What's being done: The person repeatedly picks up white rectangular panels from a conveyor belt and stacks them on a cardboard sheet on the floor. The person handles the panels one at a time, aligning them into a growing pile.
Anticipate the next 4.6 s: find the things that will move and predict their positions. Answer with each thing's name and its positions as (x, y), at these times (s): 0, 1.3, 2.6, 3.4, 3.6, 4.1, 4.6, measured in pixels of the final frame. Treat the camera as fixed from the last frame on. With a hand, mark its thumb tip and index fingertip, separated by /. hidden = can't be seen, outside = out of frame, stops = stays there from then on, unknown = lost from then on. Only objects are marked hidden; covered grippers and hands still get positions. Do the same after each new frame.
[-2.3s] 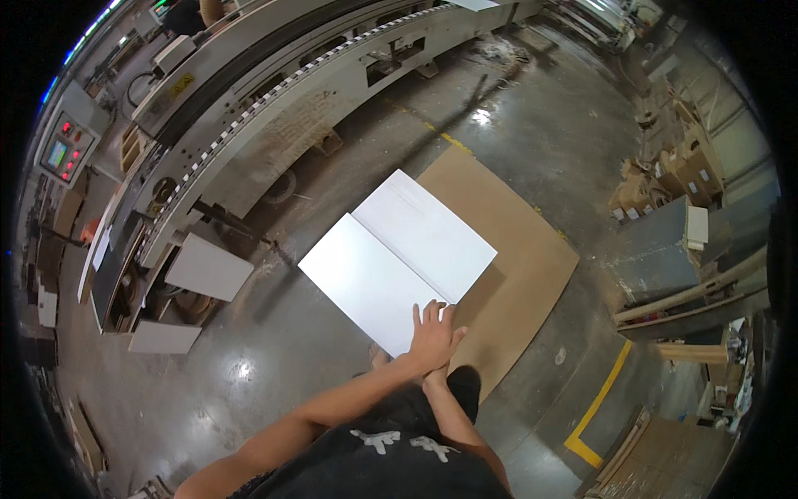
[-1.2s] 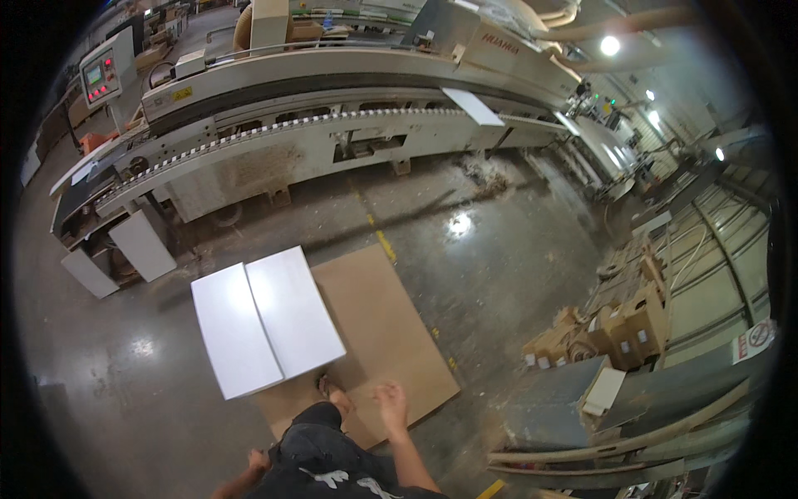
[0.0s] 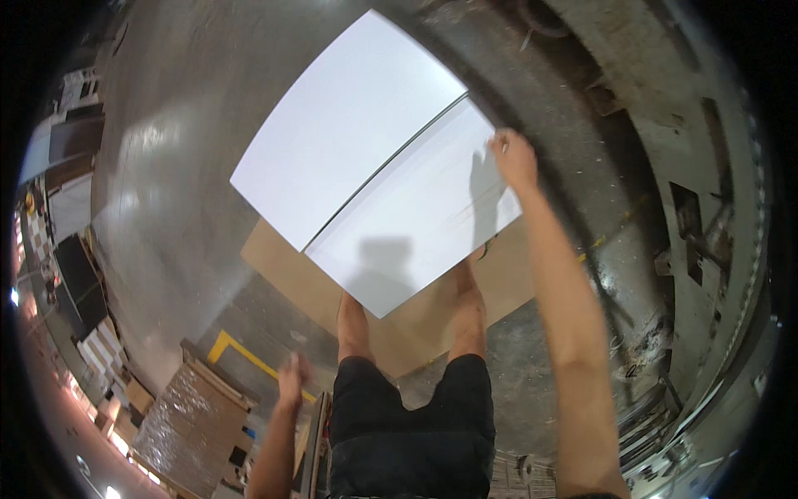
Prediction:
bunch of white panels: (418, 206) (424, 215) (401, 239) (360, 142) (302, 165) stops
left hand: (294, 354)/(305, 365) (311, 260)/(332, 256) (244, 283)/(274, 270) (234, 213)/(258, 208) (226, 239)/(253, 224) (325, 249)/(335, 247) (322, 256)/(333, 254)
right hand: (490, 141)/(499, 138) (492, 134)/(520, 145) (532, 135)/(537, 147) (474, 26)/(486, 50) (470, 18)/(463, 43) (474, 138)/(499, 149) (494, 176)/(505, 186)

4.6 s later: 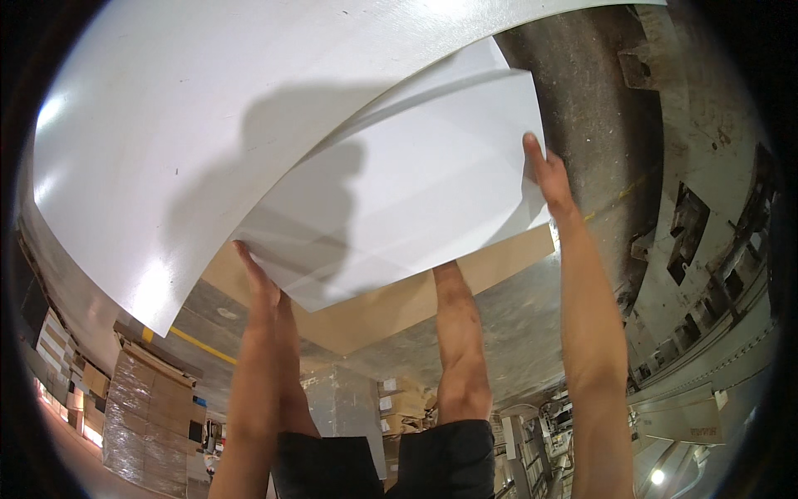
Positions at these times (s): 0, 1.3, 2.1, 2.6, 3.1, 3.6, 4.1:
bunch of white panels: (399, 193) (385, 474) (197, 20) outside stops
bunch of white panels: hidden hidden hidden (408, 145) (395, 134) (410, 163) (547, 380)
left hand: (235, 243)/(254, 229) (122, 448)/(153, 381) (78, 292)/(115, 250) (244, 239)/(274, 233) (258, 205)/(273, 200) (268, 235)/(275, 231) (318, 444)/(323, 411)

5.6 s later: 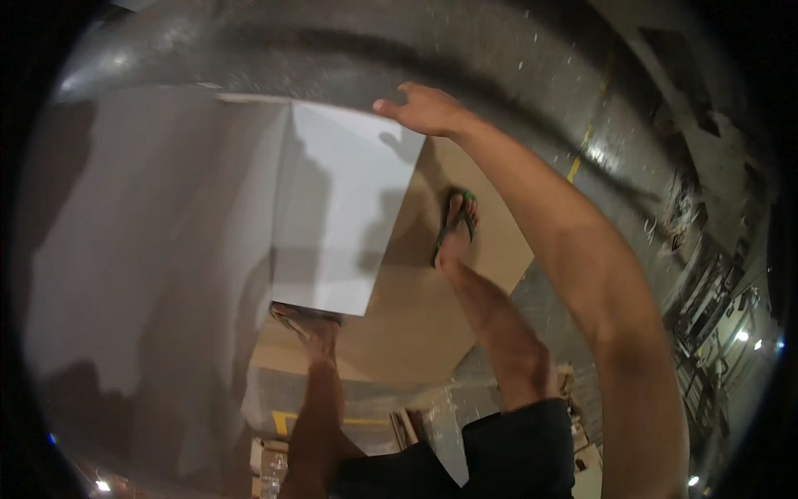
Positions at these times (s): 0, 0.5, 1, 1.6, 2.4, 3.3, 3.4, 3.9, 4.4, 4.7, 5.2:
white rectangular panel: (339, 206) (345, 207) (415, 213) hidden (141, 349) (154, 372) (141, 382) (177, 399) hidden hidden hidden
left hand: (294, 331)/(304, 328) (291, 300)/(311, 304) (330, 335)/(341, 323) outside outside/(206, 497) unknown
right hand: (371, 104)/(401, 82) (348, 145)/(368, 127) (456, 136)/(481, 113) unknown

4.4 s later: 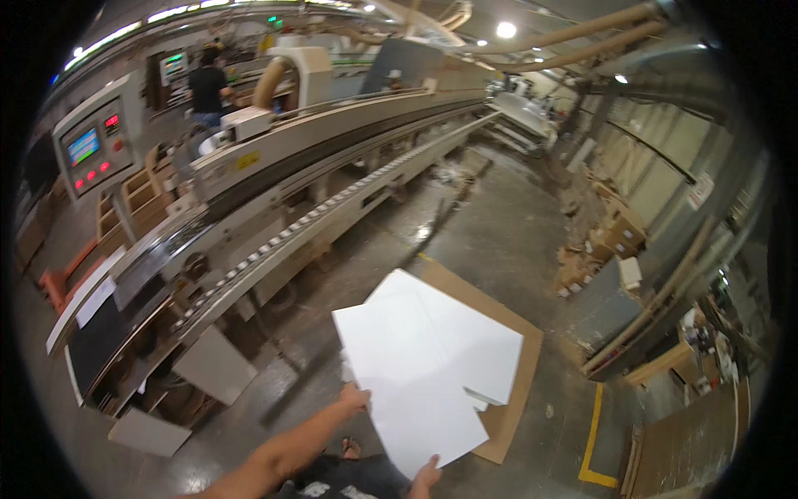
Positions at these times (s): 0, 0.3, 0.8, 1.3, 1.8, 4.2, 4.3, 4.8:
white rectangular panel: (409, 380) (368, 372) (238, 340) (233, 317) (243, 314) (372, 155) stops
white rectangular panel: (468, 331) (468, 331) (468, 331) (468, 331) (468, 331) (431, 354) (437, 352) (405, 375)
left hand: (371, 390)/(367, 391) (315, 398)/(311, 398) (182, 364)/(184, 370) (167, 324)/(176, 326) (182, 314)/(189, 315) unknown
right hand: (441, 452)/(429, 458) (404, 452)/(395, 457) (277, 386)/(288, 386) (229, 368)/(238, 370) (253, 362)/(269, 366) (467, 430)/(474, 434) (442, 443)/(451, 447) (438, 451)/(429, 457)

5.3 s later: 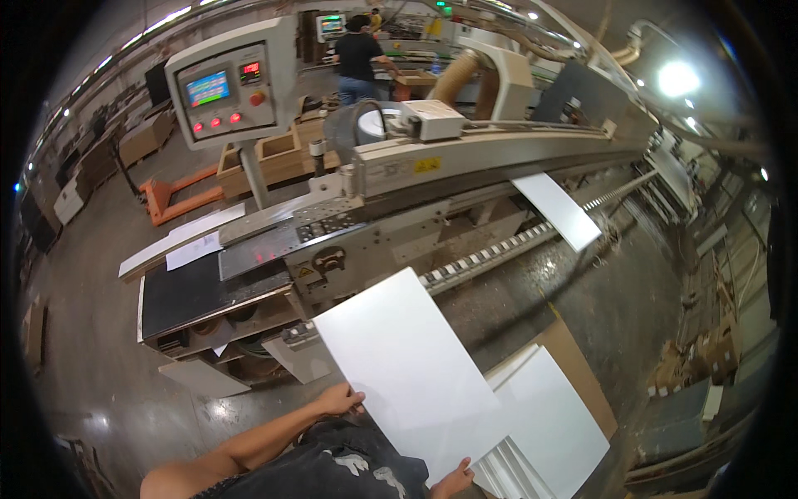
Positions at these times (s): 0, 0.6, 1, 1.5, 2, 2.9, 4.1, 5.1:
white rectangular panel: (409, 372) (314, 310) (305, 281) (324, 273) (390, 271) (603, 192) stops
white rectangular panel: (552, 418) (552, 418) (552, 418) (552, 418) (552, 418) (541, 424) (436, 406) (322, 318)
left hand: (364, 394)/(358, 404) (287, 328)/(283, 333) (284, 292)/(281, 289) (299, 284)/(289, 268) (338, 263)/(327, 249) (490, 407)/(474, 392) (351, 386)/(350, 382) (270, 326)/(270, 336)
right hand: (469, 459)/(460, 466) (379, 405)/(391, 403) (349, 382)/(360, 386) (369, 369)/(381, 376) (425, 355)/(422, 368) outside (501, 476)/(497, 482) (330, 410)/(340, 411)

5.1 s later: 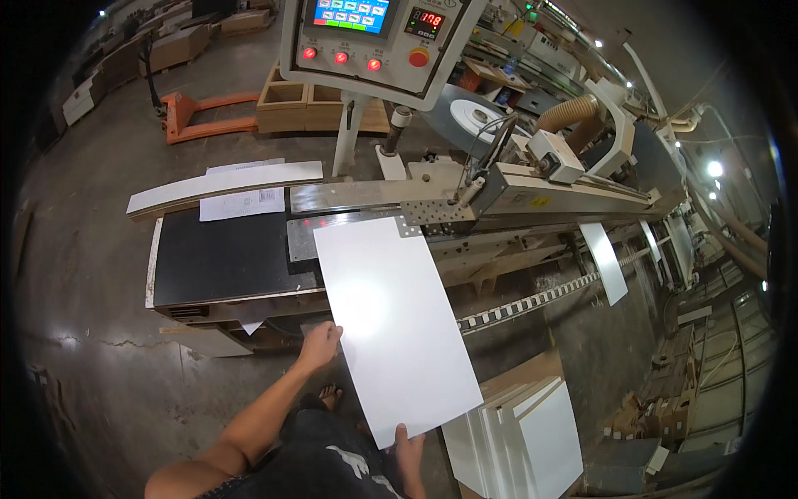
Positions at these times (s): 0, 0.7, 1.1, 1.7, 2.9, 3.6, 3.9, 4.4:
white rectangular panel: (395, 324) (411, 309) (444, 306) (594, 280) stops
white rectangular panel: (551, 443) (551, 443) (551, 443) (551, 443) (539, 445) (457, 392) (413, 360) (386, 324)
left hand: (340, 328)/(335, 337) (362, 310)/(356, 317) (398, 300)/(390, 306) (452, 274)/(448, 265) (484, 419)/(481, 411) (378, 364)/(380, 356) (319, 316)/(322, 323) (333, 330)/(329, 339)
right hand: (402, 426)/(405, 423) (422, 408)/(421, 405) (454, 390)/(456, 387) (480, 389)/(474, 396) outside (491, 463)/(476, 466) (463, 441)/(457, 440) (396, 421)/(395, 420)

